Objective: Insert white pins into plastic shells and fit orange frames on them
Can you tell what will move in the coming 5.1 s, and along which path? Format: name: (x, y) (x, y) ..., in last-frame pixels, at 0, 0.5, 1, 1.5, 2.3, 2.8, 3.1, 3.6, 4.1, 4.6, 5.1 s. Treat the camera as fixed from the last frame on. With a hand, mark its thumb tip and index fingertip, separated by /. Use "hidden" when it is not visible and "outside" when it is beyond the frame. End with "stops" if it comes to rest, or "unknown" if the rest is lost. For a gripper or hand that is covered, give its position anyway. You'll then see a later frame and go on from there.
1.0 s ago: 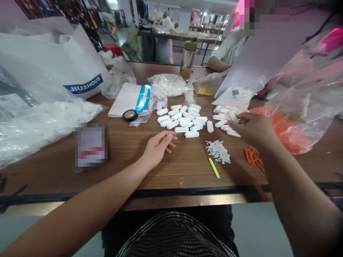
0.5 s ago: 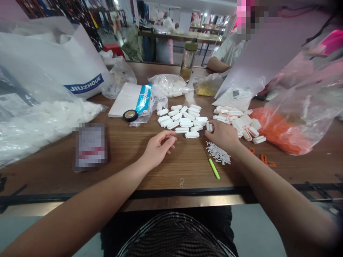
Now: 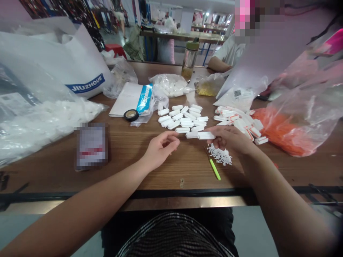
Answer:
white plastic shell: (206, 136) (188, 147) (187, 148) (188, 154) (184, 163) (184, 162) (183, 162) (183, 162) (182, 162) (179, 163) (179, 163)
left hand: (179, 143)/(180, 137) (186, 154)/(186, 142) (184, 153)/(184, 141) (186, 159)/(188, 154) (182, 166)/(181, 165) (181, 171)/(181, 161) (179, 169)/(179, 162) (178, 168)/(176, 163) stops
right hand: (211, 133)/(205, 134) (193, 152)/(189, 145) (194, 153)/(188, 141) (193, 153)/(190, 151) (225, 144)/(224, 144) (229, 144)/(227, 144) (227, 145)/(227, 145) (226, 146)/(227, 146) (190, 156)/(190, 159) (181, 161)/(181, 164) (180, 166)/(180, 169)

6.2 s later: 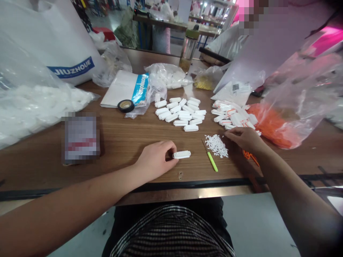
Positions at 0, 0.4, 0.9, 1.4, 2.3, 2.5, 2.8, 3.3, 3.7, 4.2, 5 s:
right hand: (225, 135)/(226, 137) (223, 137)/(224, 139) (179, 153)/(179, 156) (181, 155)/(177, 156) (219, 135)/(219, 137) (221, 134)/(222, 136) (226, 135)/(225, 137) (221, 136)/(223, 137) (180, 154)/(181, 157) (180, 153)/(180, 156) (201, 142)/(196, 140)

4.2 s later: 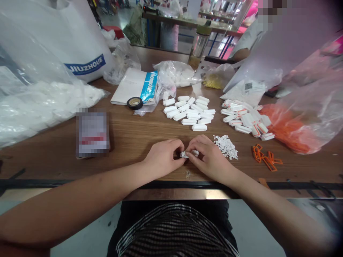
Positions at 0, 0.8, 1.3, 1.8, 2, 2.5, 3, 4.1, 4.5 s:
right hand: (188, 153)/(188, 155) (210, 142)/(205, 140) (228, 136)/(228, 137) (233, 136)/(230, 137) (234, 136)/(230, 136) (229, 135)/(231, 137) (204, 144)/(205, 146) (199, 152)/(194, 152) (230, 135)/(229, 136)

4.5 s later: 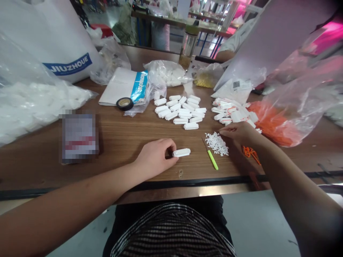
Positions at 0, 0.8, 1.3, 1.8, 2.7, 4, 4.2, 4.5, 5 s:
right hand: (221, 132)/(220, 133) (221, 134)/(220, 135) (195, 146)/(196, 148) (181, 152)/(181, 154) (183, 157)/(175, 156) (224, 138)/(223, 138) (227, 136)/(226, 137) (225, 139)/(225, 139) (190, 150)/(190, 152)

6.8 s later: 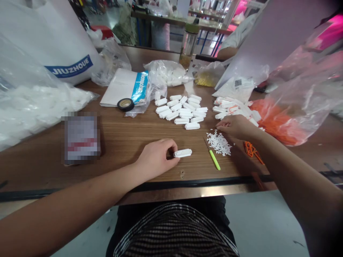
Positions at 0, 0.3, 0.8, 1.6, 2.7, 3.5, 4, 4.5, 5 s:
right hand: (220, 128)/(217, 129) (220, 128)/(220, 130) (187, 149)/(187, 152) (187, 153)/(183, 154) (236, 144)/(236, 144) (186, 150)/(186, 152) (188, 153)/(185, 154) (217, 129)/(216, 131) (222, 129)/(220, 129)

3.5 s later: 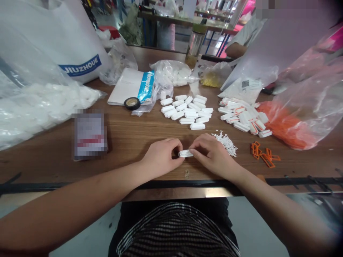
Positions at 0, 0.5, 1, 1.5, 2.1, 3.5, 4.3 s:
right hand: (192, 150)/(192, 152) (193, 153)/(191, 154) (223, 130)/(221, 132) (227, 130)/(225, 131) (225, 130)/(224, 133) (191, 152)/(192, 155) (211, 136)/(208, 138)

